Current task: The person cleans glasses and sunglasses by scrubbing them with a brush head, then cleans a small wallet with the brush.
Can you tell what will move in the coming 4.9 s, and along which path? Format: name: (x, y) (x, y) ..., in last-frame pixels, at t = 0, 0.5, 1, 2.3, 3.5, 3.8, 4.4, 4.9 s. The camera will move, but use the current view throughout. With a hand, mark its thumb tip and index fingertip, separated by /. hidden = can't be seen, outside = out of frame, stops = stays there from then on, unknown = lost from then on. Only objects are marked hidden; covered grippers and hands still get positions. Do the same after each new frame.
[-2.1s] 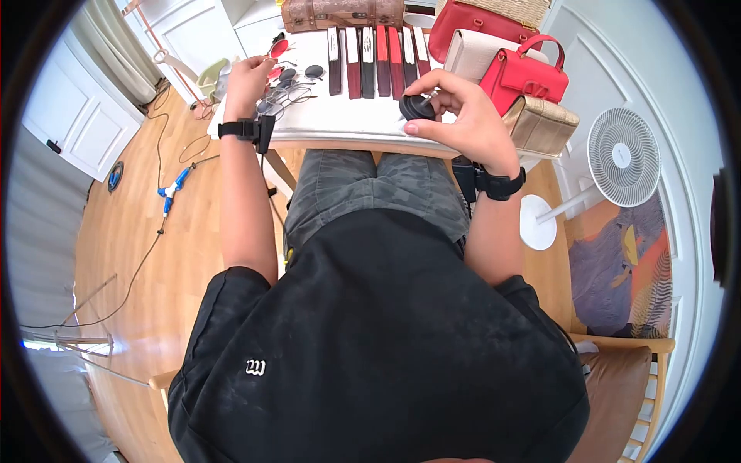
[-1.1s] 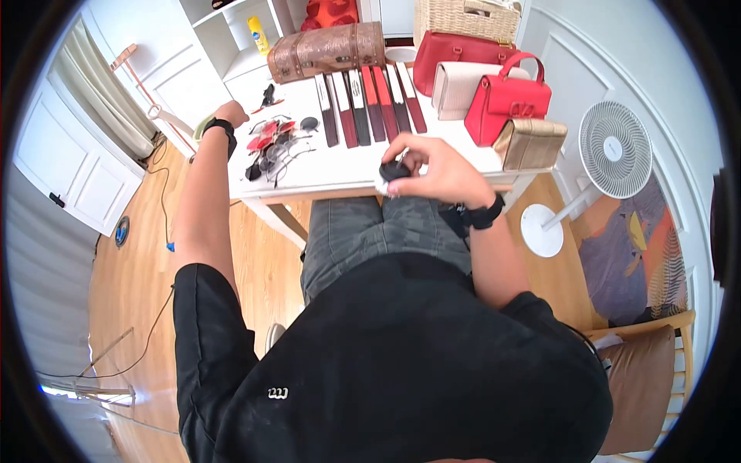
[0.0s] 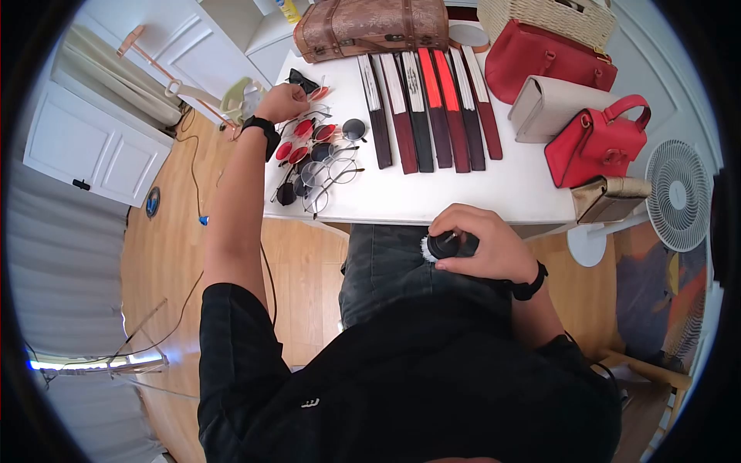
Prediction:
round black brush head with white bristles: (441, 245) (451, 264) (603, 280) (591, 279) (535, 293) (555, 274) (466, 309) (481, 297)
red oval gold-frame sunglasses: (311, 98) (350, 63) (480, 226) (510, 304) (495, 274) (495, 271) (454, 239) (457, 239)
left hand: (305, 107)/(300, 108) (348, 66)/(345, 55) (471, 227)/(497, 210) (502, 288)/(500, 314) (496, 276)/(498, 284) (494, 275)/(494, 286) (427, 229)/(473, 230) (443, 240)/(479, 225)
right hand: (442, 266)/(436, 237) (451, 286)/(452, 247) (586, 305)/(625, 257) (555, 286)/(611, 279) (515, 299)/(553, 294) (529, 278)/(580, 275) (462, 322)/(475, 302) (473, 304)/(494, 296)

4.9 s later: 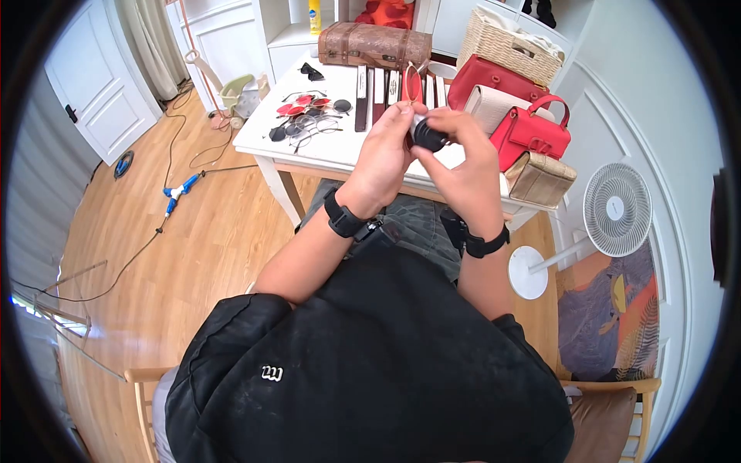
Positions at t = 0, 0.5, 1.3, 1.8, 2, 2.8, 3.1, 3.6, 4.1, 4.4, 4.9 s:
round black brush head with white bristles: (427, 134) (419, 145) (430, 150) (478, 114) (481, 114) (483, 119) (475, 125) (489, 122) (475, 121) (431, 144) (426, 141)
red oval gold-frame sunglasses: (412, 102) (407, 101) (412, 106) (432, 118) (443, 126) (451, 130) (451, 129) (451, 129) (437, 119) (406, 102) (410, 102)
left hand: (403, 107)/(426, 110) (398, 100)/(421, 106) (407, 103)/(438, 103) (429, 116)/(450, 121) (440, 120)/(450, 122) (449, 128)/(443, 132) (449, 127)/(443, 128) (453, 133)/(445, 132) (440, 123)/(435, 121) (403, 97)/(423, 103) (403, 100)/(423, 106)
right hand: (422, 150)/(435, 125) (419, 162)/(429, 134) (428, 168)/(438, 138) (475, 126)/(492, 102) (478, 126)/(496, 103) (466, 137)/(498, 115) (465, 139)/(497, 120) (475, 139)/(510, 123) (463, 145)/(496, 121) (423, 168)/(450, 138) (418, 164)/(444, 134)

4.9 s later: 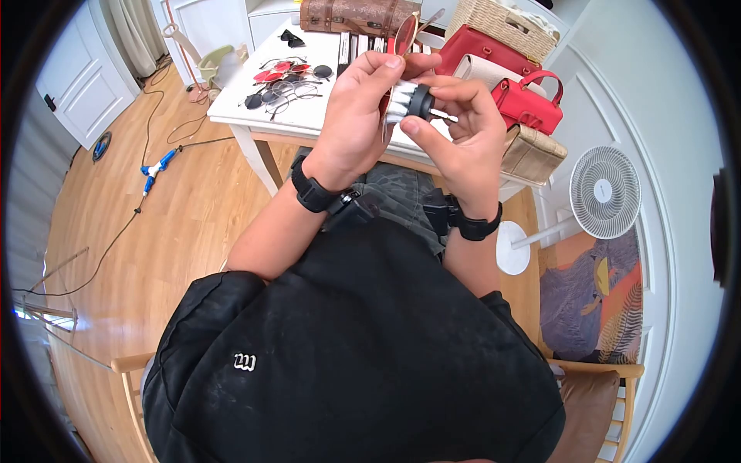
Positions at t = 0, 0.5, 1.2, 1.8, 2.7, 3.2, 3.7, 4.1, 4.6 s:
round black brush head with white bristles: (413, 102) (408, 98) (408, 100) (407, 115) (401, 114) (395, 111) (395, 115) (402, 102) (449, 83)
red oval gold-frame sunglasses: (396, 61) (404, 62) (402, 67) (393, 66) (292, 65) (291, 72) stops
black sunglasses with gold trim: (292, 38) (292, 38) (292, 38) (292, 38) (292, 38) (292, 38) (301, 27) (348, 16) (399, 99)
left hand: (389, 57)/(410, 65) (395, 60)/(409, 63) (396, 66)/(402, 69) (386, 62)/(393, 62) (293, 57)/(292, 61) (287, 31)/(284, 31) (303, 21)/(296, 30) (357, 15)/(356, 18) (408, 89)/(402, 88)
right hand: (403, 126)/(433, 95) (389, 120)/(419, 91) (397, 116)/(419, 90) (405, 132)/(418, 108) (399, 124)/(407, 109) (396, 120)/(404, 104) (396, 126)/(402, 109) (401, 110)/(412, 97) (442, 101)/(474, 74)

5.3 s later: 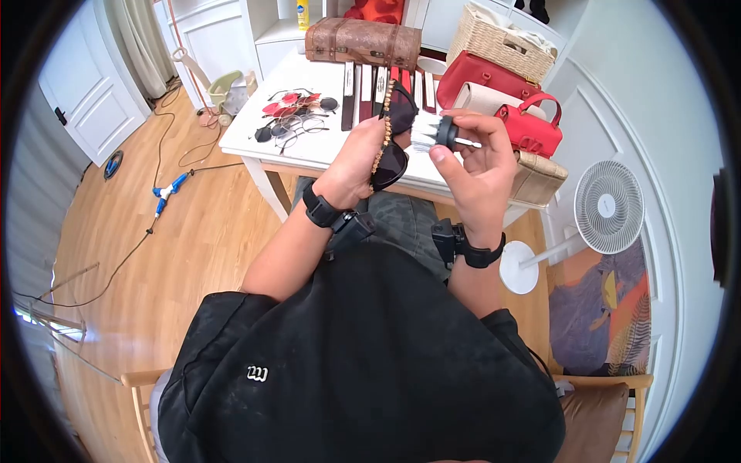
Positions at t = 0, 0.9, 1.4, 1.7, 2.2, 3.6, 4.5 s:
round black brush head with white bristles: (439, 132) (451, 139) (452, 138) (469, 136) (471, 135) (473, 141) (472, 133)
black sunglasses with gold trim: (393, 135) (410, 150) (416, 167) (421, 165) stops
left hand: (395, 117)/(411, 125) (404, 109)/(432, 132) (425, 120)/(426, 146) (434, 123)/(431, 148) (436, 124)/(432, 147) (436, 124)/(430, 144) (435, 124)/(430, 140)
right hand: (434, 149)/(460, 120) (441, 160)/(468, 129) (448, 162)/(472, 132) (463, 156)/(487, 127) (463, 154)/(493, 124) (464, 161)/(491, 130) (458, 159)/(485, 127)

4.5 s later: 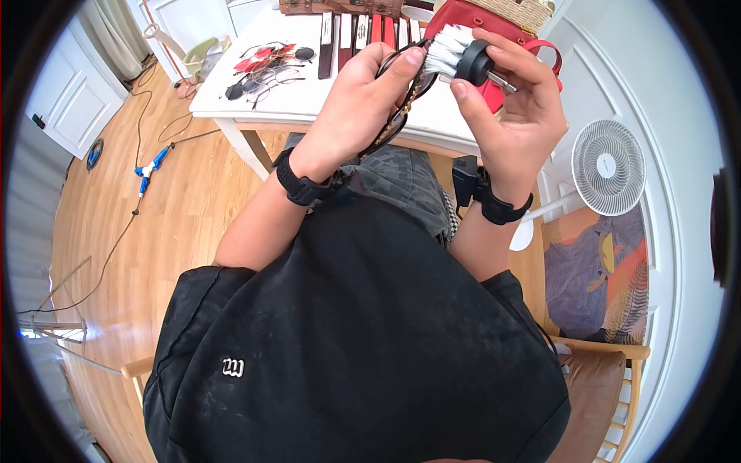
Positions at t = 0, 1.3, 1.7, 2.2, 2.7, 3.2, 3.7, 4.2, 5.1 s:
round black brush head with white bristles: (465, 59) (418, 73) (387, 134) (420, 53) (391, 127) (394, 93) (460, 50) (421, 110) (467, 53)
black sunglasses with gold trim: (408, 97) (382, 71) (376, 58) (383, 75) (364, 58) (364, 62) (411, 91) (397, 77) (420, 92)
left hand: (419, 52)/(415, 74) (373, 33)/(394, 46) (369, 33)/(373, 41) (371, 40)/(389, 46) (345, 27)/(376, 42) (345, 27)/(379, 37) (411, 52)/(408, 66) (397, 36)/(402, 51) (421, 68)/(417, 74)
right hand: (449, 90)/(481, 52) (418, 100)/(441, 64) (399, 159)/(399, 121) (406, 75)/(448, 45) (409, 148)/(407, 110) (396, 126)/(409, 88) (436, 72)/(492, 43) (429, 140)/(438, 100) (443, 75)/(494, 47)

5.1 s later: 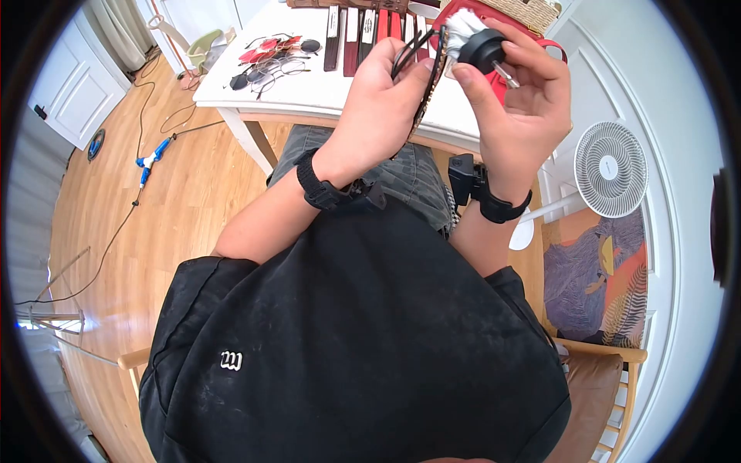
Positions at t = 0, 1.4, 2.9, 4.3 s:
round black brush head with white bristles: (477, 46) (441, 81) (404, 121) (406, 123)
black sunglasses with gold trim: (428, 84) (414, 100) (388, 52) (391, 56)
left hand: (430, 60)/(425, 66) (403, 71)/(417, 66) (395, 48)/(396, 38) (395, 54)/(399, 44)
right hand: (453, 67)/(503, 42) (446, 104)/(463, 63) (409, 145)/(411, 107) (411, 152)/(408, 118)

